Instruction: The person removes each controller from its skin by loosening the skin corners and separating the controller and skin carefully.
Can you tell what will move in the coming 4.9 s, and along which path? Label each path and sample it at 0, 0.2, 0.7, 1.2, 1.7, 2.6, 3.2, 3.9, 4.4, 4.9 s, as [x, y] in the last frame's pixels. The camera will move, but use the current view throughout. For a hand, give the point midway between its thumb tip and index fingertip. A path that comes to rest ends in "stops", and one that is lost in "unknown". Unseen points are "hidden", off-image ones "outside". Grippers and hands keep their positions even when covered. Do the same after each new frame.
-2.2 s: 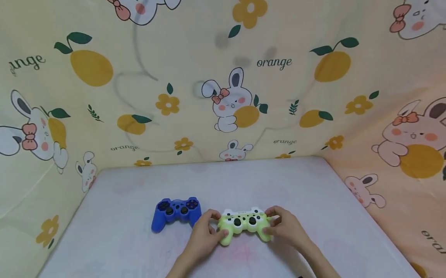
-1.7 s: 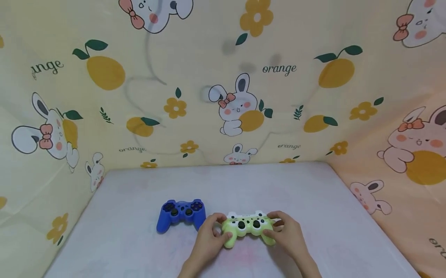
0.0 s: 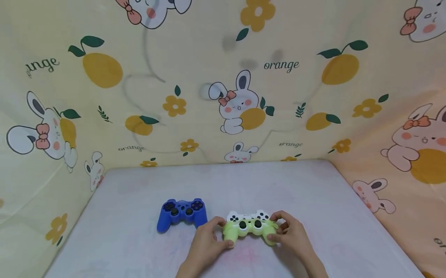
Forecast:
left hand: [235, 234] [235, 235] [235, 234] [235, 236] [235, 236] [235, 235] [235, 235] [237, 230] [243, 222] [240, 222]
right hand: [272, 229] [273, 229] [274, 229] [274, 229] [275, 230] [275, 229] [275, 229] [274, 223] [271, 219] [261, 218]

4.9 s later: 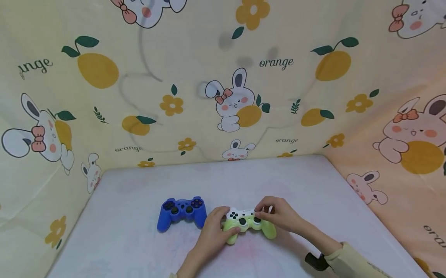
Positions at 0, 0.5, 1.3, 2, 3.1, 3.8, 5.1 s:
right hand: [260, 213] [260, 214] [259, 214] [261, 216] [264, 224] [262, 219] [266, 212]

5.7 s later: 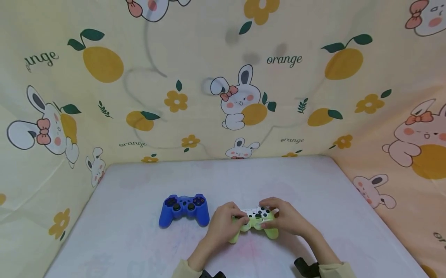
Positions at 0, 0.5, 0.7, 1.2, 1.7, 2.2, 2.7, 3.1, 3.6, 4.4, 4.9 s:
left hand: [252, 218] [251, 218] [250, 218] [250, 225] [252, 227] [242, 223] [238, 230] [236, 233] stops
right hand: [263, 215] [262, 215] [262, 214] [263, 215] [262, 215] [264, 216] [276, 225] stops

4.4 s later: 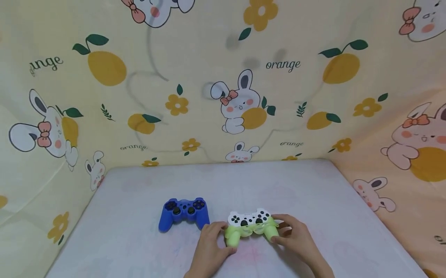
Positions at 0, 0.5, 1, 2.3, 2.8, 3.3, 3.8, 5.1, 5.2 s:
right hand: [275, 228] [276, 228] [277, 229] [275, 232] [277, 237] stops

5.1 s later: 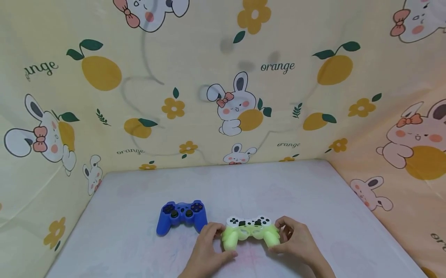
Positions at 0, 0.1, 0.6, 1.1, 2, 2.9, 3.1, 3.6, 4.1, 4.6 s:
left hand: [236, 240] [236, 240] [235, 241] [235, 242] [235, 246] stops

